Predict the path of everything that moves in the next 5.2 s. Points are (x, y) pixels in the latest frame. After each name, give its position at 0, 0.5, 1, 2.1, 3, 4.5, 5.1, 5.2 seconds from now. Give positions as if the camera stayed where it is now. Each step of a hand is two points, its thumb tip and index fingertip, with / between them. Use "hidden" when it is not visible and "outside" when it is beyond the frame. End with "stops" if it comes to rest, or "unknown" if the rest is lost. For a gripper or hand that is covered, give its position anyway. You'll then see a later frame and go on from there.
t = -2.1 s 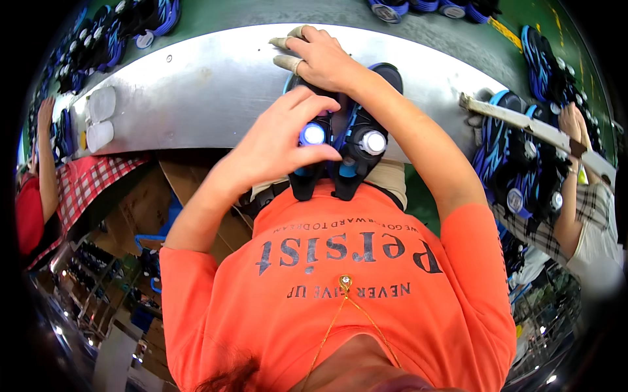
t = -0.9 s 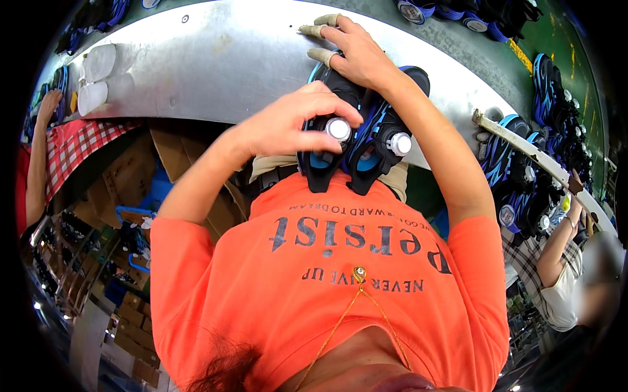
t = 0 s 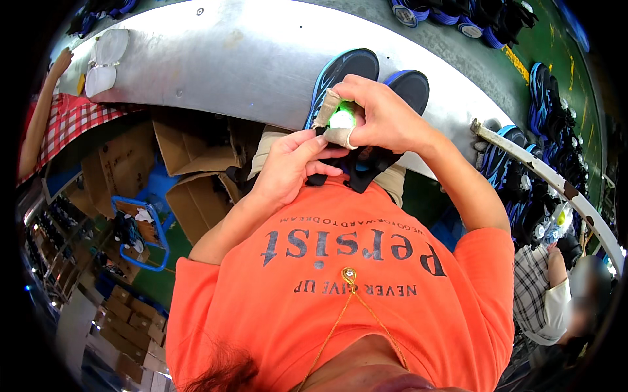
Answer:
black and blue sneaker with light-up dial: (337, 110) (339, 124) (352, 111) outside stops
black and blue sneaker with light-up dial: (390, 127) (390, 127) (397, 126) outside stops
black and blue sneaker with light-up dial: (410, 10) (410, 10) (410, 10) (410, 10) (410, 10) (407, 75) (416, 81) (419, 81)
black and blue sneaker with light-up dial: (446, 11) (446, 11) (446, 11) (446, 11) (410, 133) (405, 135) stops
left hand: (322, 134)/(338, 132) (327, 139)/(346, 135) (360, 163)/(352, 158) (331, 125)/(347, 104) (382, 143)/(374, 148) (390, 100)/(382, 110) stops
right hand: (343, 133)/(328, 107) (350, 137)/(341, 112) (400, 55)/(392, 43) (397, 181)/(386, 167) (410, 150)/(399, 114) (403, 98)/(383, 61) (395, 86)/(387, 41) (402, 87)/(394, 43)

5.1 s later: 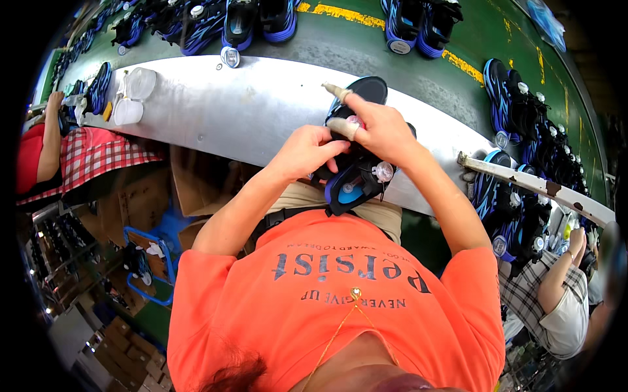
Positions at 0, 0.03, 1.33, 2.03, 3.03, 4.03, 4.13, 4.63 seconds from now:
black and blue sneaker with light-up dial: (351, 122) (352, 122) (341, 142) (350, 146) stops
black and blue sneaker with light-up dial: (365, 176) (365, 176) (373, 167) (380, 167) stops
left hand: (344, 146)/(344, 153) (346, 147)/(345, 155) (346, 155)/(351, 140) (351, 180)/(357, 174) (370, 195)/(378, 196) (372, 190)/(378, 193) (373, 189)/(379, 193) (373, 201)/(377, 198)
right hand: (345, 131)/(330, 92) (348, 131)/(333, 93) (377, 184)/(375, 161) (381, 182)/(381, 157) (378, 185)/(377, 166) (382, 189)/(377, 167) (378, 187)/(381, 167) (378, 187)/(383, 162)

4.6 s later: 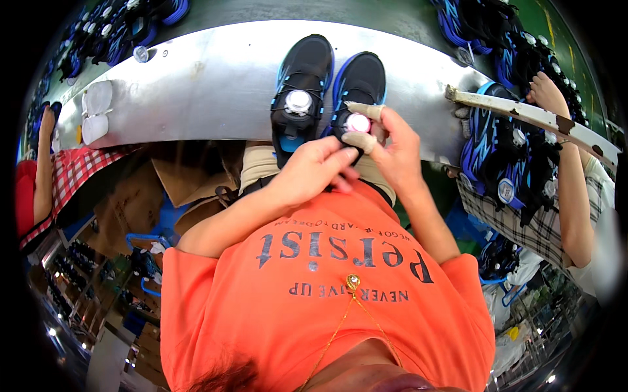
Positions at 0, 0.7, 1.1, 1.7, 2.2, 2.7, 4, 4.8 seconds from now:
black and blue sneaker with light-up dial: (300, 98) (304, 115) (304, 117) (300, 116) (300, 110) (299, 108) outside outside
black and blue sneaker with light-up dial: (355, 113) outside stops
left hand: (349, 154)/(355, 149) (313, 130)/(320, 102) (309, 132)/(315, 105) (282, 142)/(292, 138) (299, 135)/(318, 129) (300, 131)/(321, 126) outside (309, 88)/(299, 78)
right hand: (352, 137)/(354, 107) (287, 69)/(283, 51) (287, 70)/(283, 51) (306, 75)/(297, 59) (317, 135)/(296, 114) (317, 124)/(316, 106) (303, 151)/(289, 121) (356, 78)/(313, 35)

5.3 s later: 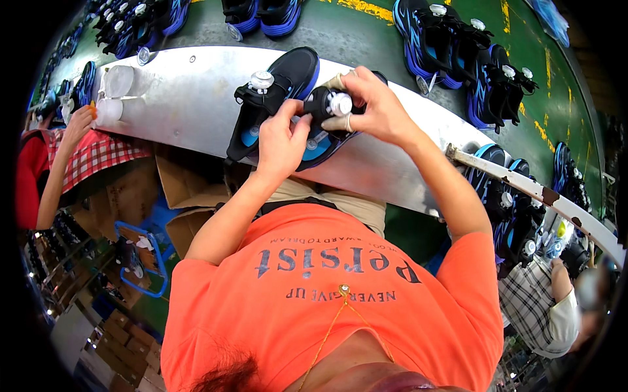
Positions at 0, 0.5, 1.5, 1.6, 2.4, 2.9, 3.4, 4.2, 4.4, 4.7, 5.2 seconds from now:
black and blue sneaker with light-up dial: (270, 100) (270, 100) (270, 100) (270, 100) (319, 117) (321, 121) (326, 127) (323, 133) (327, 137) (341, 166) (349, 177)
black and blue sneaker with light-up dial: (334, 116) (331, 125) (327, 130) (370, 178) stops
left hand: (309, 119)/(305, 113) (328, 135)/(321, 147) (315, 145)/(322, 146) (261, 126)/(264, 113) (290, 113)/(291, 104) (314, 133)/(310, 146) (324, 142)/(331, 148) (331, 158)/(337, 162) (327, 163)/(335, 168) (332, 194)/(338, 202) (332, 184)/(334, 176)
right hand: (339, 132)/(327, 100) (342, 136)/(329, 110) (339, 121)/(327, 99) (353, 91)/(327, 68) (314, 126)/(299, 92) (336, 140)/(309, 113) (333, 131)/(310, 103) (340, 142)/(315, 120) (339, 137)/(316, 114) (339, 161)/(332, 155) (415, 159)/(400, 140)

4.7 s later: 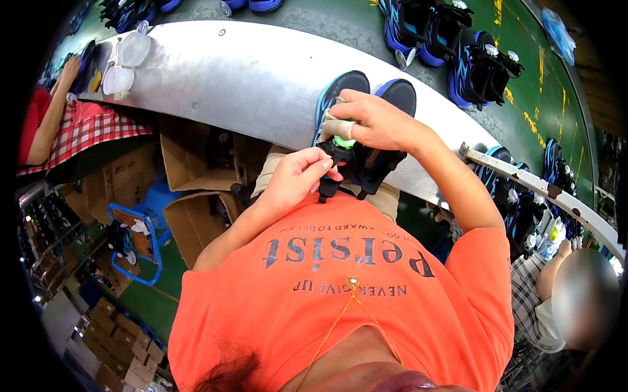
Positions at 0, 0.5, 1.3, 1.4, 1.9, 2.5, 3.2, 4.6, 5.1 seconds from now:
black and blue sneaker with light-up dial: (339, 132) (345, 139) (343, 149) (345, 132) stops
black and blue sneaker with light-up dial: (386, 139) (386, 139) (389, 146) (390, 150) (390, 150) (396, 155) (395, 156) (405, 150) (405, 157)
left hand: (328, 160)/(334, 169) (329, 144)/(331, 138) (358, 167)/(364, 154) (364, 180)/(370, 173) (378, 203)/(383, 200) (365, 187)/(375, 174) (384, 178)/(388, 180) (392, 172)/(401, 177) (387, 177)/(399, 180)
right hand: (337, 128)/(330, 124) (409, 129)/(395, 111) (387, 165)/(387, 141) (392, 168)/(388, 143) (400, 167)/(386, 146) (416, 145)/(404, 138) (399, 175)/(391, 146) (406, 173)/(402, 148) (399, 175)/(403, 153)

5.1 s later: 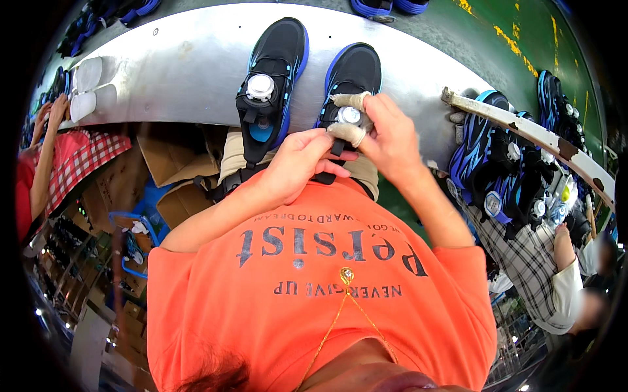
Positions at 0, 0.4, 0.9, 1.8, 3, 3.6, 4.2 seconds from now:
black and blue sneaker with light-up dial: (269, 86) (269, 86) (269, 86) (269, 86) (277, 111) (278, 110) (283, 102)
black and blue sneaker with light-up dial: (348, 108) (350, 110) (351, 111) (350, 111) (331, 108) stops
left hand: (330, 135)/(352, 138) (335, 132)/(352, 138) (337, 134)/(352, 139) (338, 133)/(352, 141) (280, 126)/(285, 96) (279, 127)/(298, 93) (260, 115)/(267, 98)
right hand: (342, 131)/(343, 104) (346, 129)/(340, 100) (354, 134)/(341, 116) (348, 135)/(341, 102) (259, 61)/(256, 43) (270, 56)/(263, 38) (288, 36)/(279, 21)

